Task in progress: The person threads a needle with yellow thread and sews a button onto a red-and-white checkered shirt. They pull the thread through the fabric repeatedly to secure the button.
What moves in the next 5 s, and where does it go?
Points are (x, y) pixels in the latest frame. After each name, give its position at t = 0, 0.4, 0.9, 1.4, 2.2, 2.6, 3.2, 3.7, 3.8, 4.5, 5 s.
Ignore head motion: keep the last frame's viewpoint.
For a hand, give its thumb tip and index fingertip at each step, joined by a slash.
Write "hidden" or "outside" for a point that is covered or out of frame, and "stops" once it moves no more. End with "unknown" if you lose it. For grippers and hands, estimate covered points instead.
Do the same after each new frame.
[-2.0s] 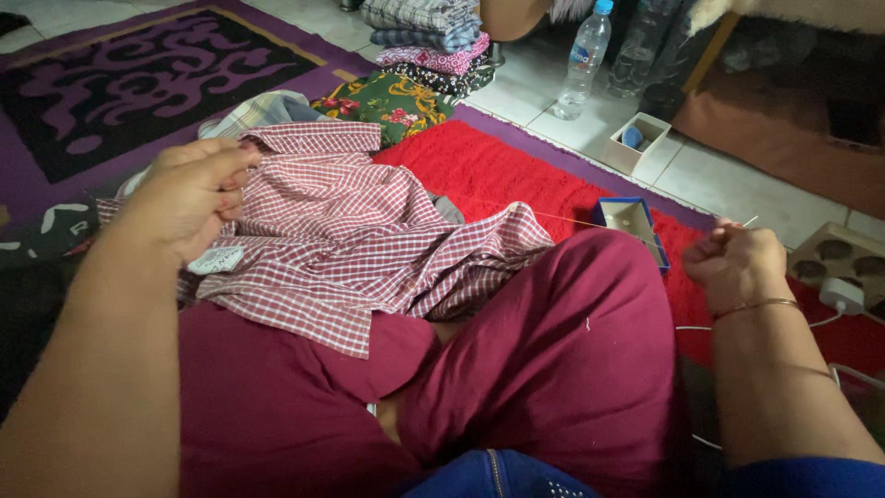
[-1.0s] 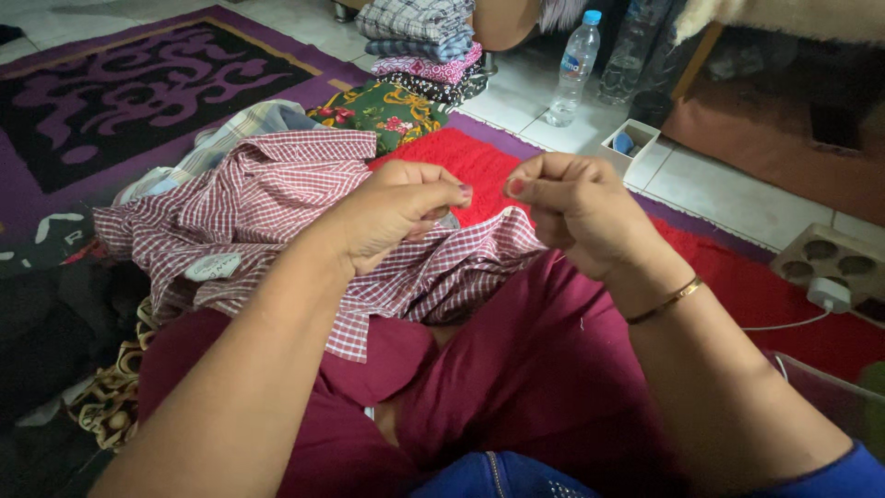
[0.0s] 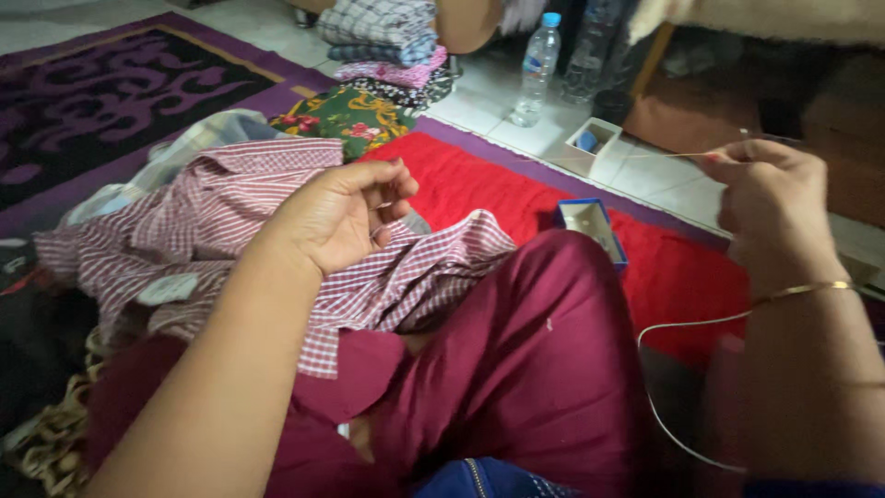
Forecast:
yellow sewing thread: (636, 158) (604, 204) (570, 253) (506, 226) (549, 255) (577, 277) (610, 276) (587, 264) (566, 257) (514, 269) (503, 289)
sewing needle: (747, 136) outside hidden hidden (671, 233) (701, 279) (688, 268) (677, 265) (670, 261) hidden hidden
left hand: (391, 168)/(396, 172) (490, 198)/(492, 206) (508, 227)/(506, 235) (431, 221)/(446, 235) (438, 256)/(450, 239) (490, 275)/(495, 261) (577, 259)/(574, 257) (548, 243)/(543, 254) (514, 234)/(515, 244) (107, 383)/(101, 384) (121, 246)/(126, 244)
right hand: (713, 155)/(712, 161) (866, 218)/outside (648, 235)/(637, 223) (549, 229)/(551, 237) (658, 246)/(643, 258) (685, 288)/(675, 296) (665, 273)/(657, 276) (652, 267)/(652, 279) (652, 261)/(646, 274) (726, 248)/(720, 250) (702, 256)/(682, 255)

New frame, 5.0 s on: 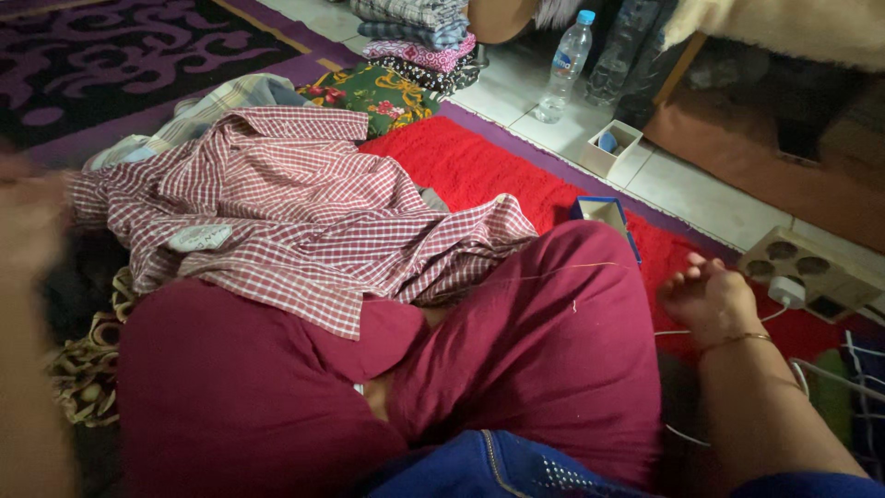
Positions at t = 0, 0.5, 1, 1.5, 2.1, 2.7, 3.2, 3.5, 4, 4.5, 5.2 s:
yellow sewing thread: (526, 275) (590, 268) (555, 247) (531, 258) (500, 148) (470, 114) (499, 134) (603, 279) (625, 266) (627, 271) (664, 242)
sewing needle: hidden hidden hidden hidden hidden hidden hidden (653, 140) (677, 176) (698, 208) (740, 232)
left hand: (161, 193)/(166, 192) (507, 267)/(501, 261) (252, 171)/(238, 161) (112, 146)/(102, 149) (335, 134)/(332, 145) (451, 83)/(448, 98) (443, 114)/(446, 132) (496, 136)/(500, 147) (648, 167)/(655, 183) (648, 193)/(651, 209) (651, 226)/(654, 248)
right hand: (717, 265)/(698, 262) (852, 233)/(807, 223) (809, 238)/(788, 228) (761, 267)/(754, 266) (664, 162)/(643, 169) (504, 132)/(486, 150) (575, 142)/(564, 161) (643, 139)/(624, 156) (667, 190)/(665, 205) (672, 222)/(659, 237) (723, 239)/(702, 250)

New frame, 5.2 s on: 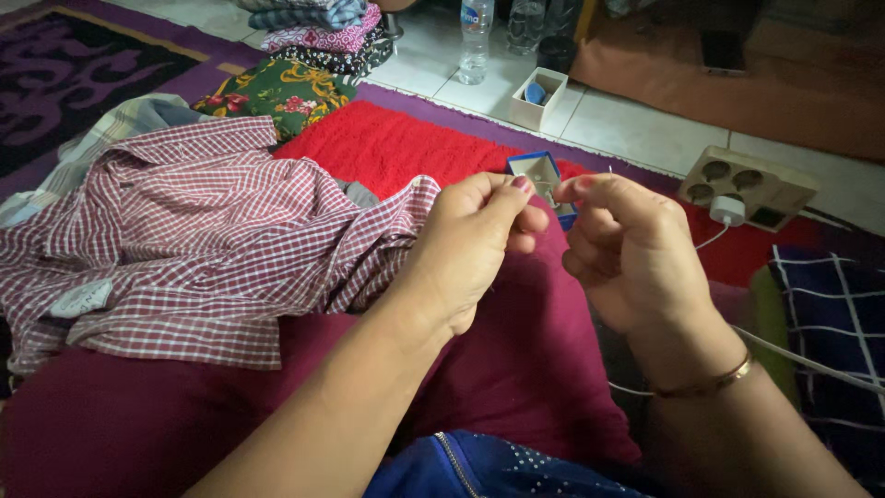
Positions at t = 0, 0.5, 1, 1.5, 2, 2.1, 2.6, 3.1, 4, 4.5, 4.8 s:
yellow sewing thread: (542, 198) (548, 225) (533, 236) (523, 267) (520, 267) (519, 267) (520, 267) (525, 267) (522, 276) (477, 244) (505, 253)
sewing needle: (611, 172) hidden hidden hidden (641, 160) (640, 163) (622, 202) (595, 195) (546, 181) hidden hidden
left hand: (525, 183)/(537, 205) (548, 175)/(544, 191) (552, 173)/(551, 193) (530, 195)/(536, 212) (507, 188)/(510, 205) (503, 188)/(506, 204) (497, 180)/(503, 197) (519, 172)/(525, 193) (499, 183)/(509, 202) (453, 135)/(462, 146) (358, 105)/(366, 113)
right hand: (597, 182)/(578, 199) (600, 181)/(582, 175) (611, 159)/(605, 169) (605, 162)/(605, 175) (608, 163)/(612, 174) (608, 163)/(612, 176) (598, 178)/(583, 188) (623, 170)/(594, 172) (590, 179)/(588, 193) (493, 266)/(491, 273) (553, 212)/(559, 234)

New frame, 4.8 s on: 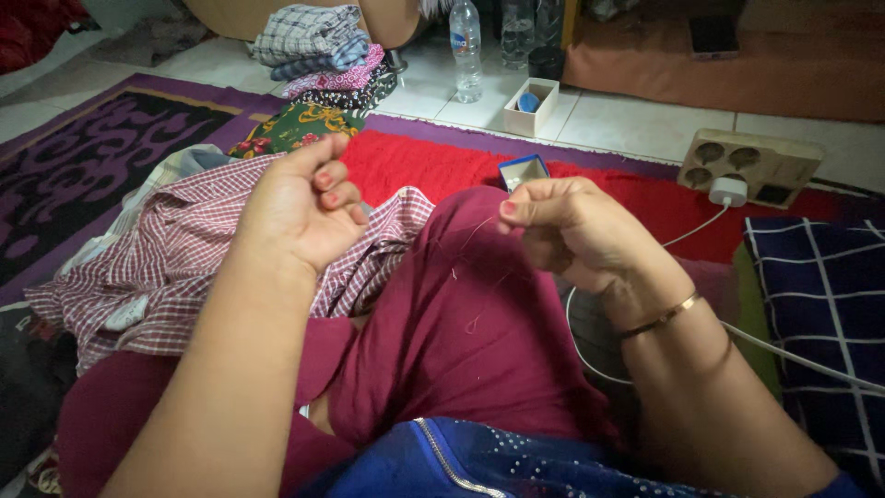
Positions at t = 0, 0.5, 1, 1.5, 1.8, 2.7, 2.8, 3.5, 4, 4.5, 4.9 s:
yellow sewing thread: (470, 249) (485, 243) (497, 244) (499, 245) (483, 251) (486, 228) (475, 229) (475, 198) (420, 201) (388, 201) (397, 196)
left hand: (332, 137)/(340, 143) (306, 167)/(313, 172) (269, 185)/(274, 185) (230, 183)/(237, 187) (333, 210)/(312, 167) (90, 181)/(99, 188) (71, 202)/(84, 207) (204, 152)/(217, 166) (136, 157)/(154, 172) (168, 186)/(182, 201) (155, 189)/(171, 203)
right hand: (506, 208)/(514, 226) (545, 216)/(552, 226) (569, 234)/(580, 240) (587, 200)/(586, 217) (546, 191)/(543, 204) (636, 159)/(618, 164) (619, 169)/(600, 173) (612, 175)/(635, 164) (474, 196)/(476, 194) (491, 192)/(490, 180) (508, 183)/(508, 181)

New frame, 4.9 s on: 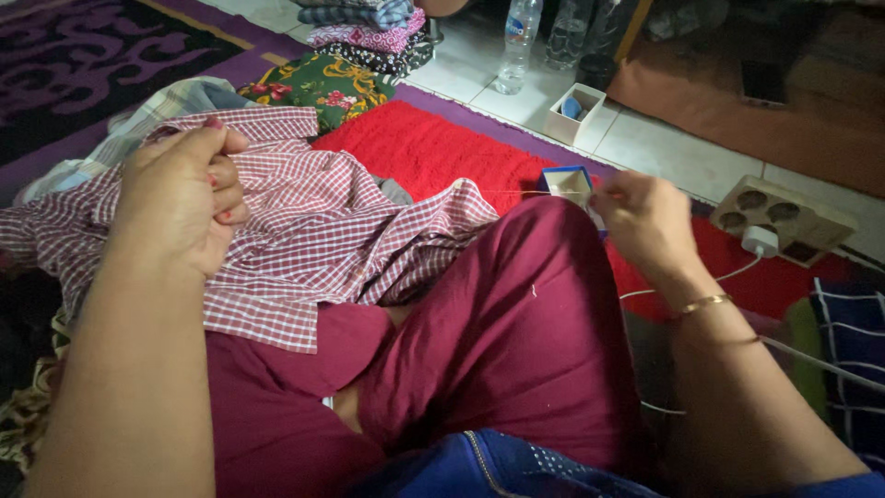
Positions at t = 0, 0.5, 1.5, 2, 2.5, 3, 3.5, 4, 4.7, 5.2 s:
yellow sewing thread: (491, 192) (529, 225) (474, 253) (473, 254) (496, 247) (510, 247) (525, 244) (528, 246) (535, 243) (502, 254)
left hand: (220, 129)/(237, 150) (313, 172)/(321, 189) (329, 238)/(328, 230) (315, 242)/(312, 231) (319, 250)/(313, 235) (320, 252)/(317, 241) (393, 263)/(396, 260) (366, 265)/(369, 260) (379, 265)/(374, 268) (427, 271)/(428, 267)
right hand: (597, 200)/(594, 196) (693, 259)/(684, 258) (564, 255)/(567, 249) (583, 250)/(591, 223) (626, 252)/(635, 252) (595, 244)/(599, 232) (646, 246)/(647, 245) (604, 241)/(610, 236) (620, 240)/(627, 211) (553, 239)/(551, 231)

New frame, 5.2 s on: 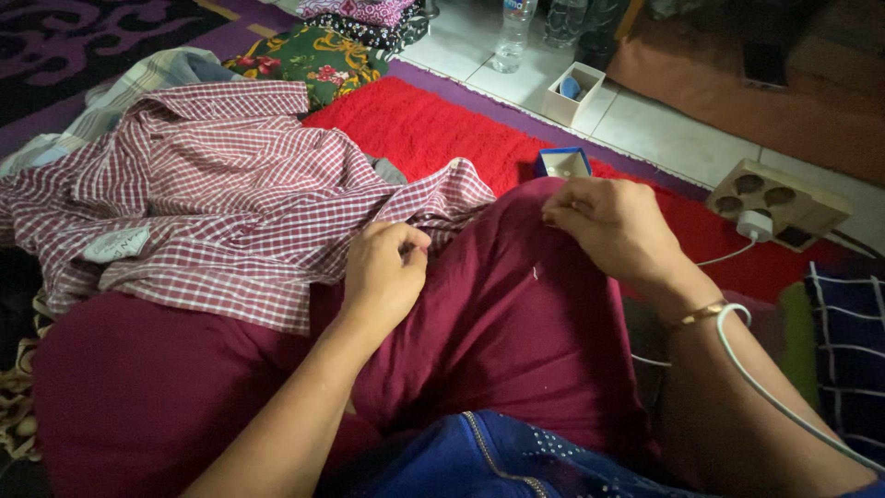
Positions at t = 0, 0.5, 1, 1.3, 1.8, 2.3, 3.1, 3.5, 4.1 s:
yellow sewing thread: (498, 232) (527, 228) (533, 225) (523, 227) (532, 223) (529, 224) (552, 230) (518, 230) (540, 232)
left hand: (420, 248)/(421, 244) (482, 257)/(476, 241) (469, 239)/(463, 243) (449, 240)/(445, 243) (436, 254)/(435, 254) (432, 246)/(430, 244) (487, 250)/(480, 229) (496, 240)/(492, 240) (469, 234)/(463, 231)
right hand: (552, 217)/(549, 208) (571, 219)/(567, 213) (588, 225)/(582, 221) (573, 219)/(572, 211) (591, 216)/(595, 211) (579, 229)/(582, 215) (614, 239)/(616, 228) (538, 211)/(543, 199) (613, 240)/(613, 235)

